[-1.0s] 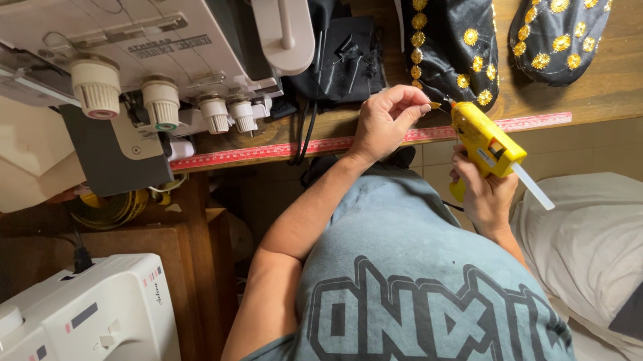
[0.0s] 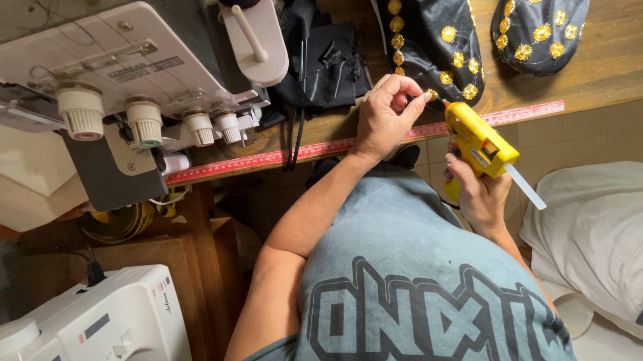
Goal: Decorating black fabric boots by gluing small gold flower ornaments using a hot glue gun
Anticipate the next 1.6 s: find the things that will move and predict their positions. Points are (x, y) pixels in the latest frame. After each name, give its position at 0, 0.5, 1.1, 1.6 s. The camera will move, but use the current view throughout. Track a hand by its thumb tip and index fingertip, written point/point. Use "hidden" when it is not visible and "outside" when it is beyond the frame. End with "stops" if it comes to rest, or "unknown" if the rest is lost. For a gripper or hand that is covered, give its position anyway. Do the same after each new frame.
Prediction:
yellow hot glue gun: (480, 142) (508, 152) (637, 87) outside
small gold flower ornament: (432, 95) (434, 95) (440, 94) (452, 82)
left hand: (427, 96)/(420, 93) (433, 94)/(418, 96) (441, 96)/(419, 99) (504, 121)/(497, 81)
right hand: (450, 157)/(455, 153) (472, 162)/(481, 150) (604, 109)/outside (625, 108)/outside

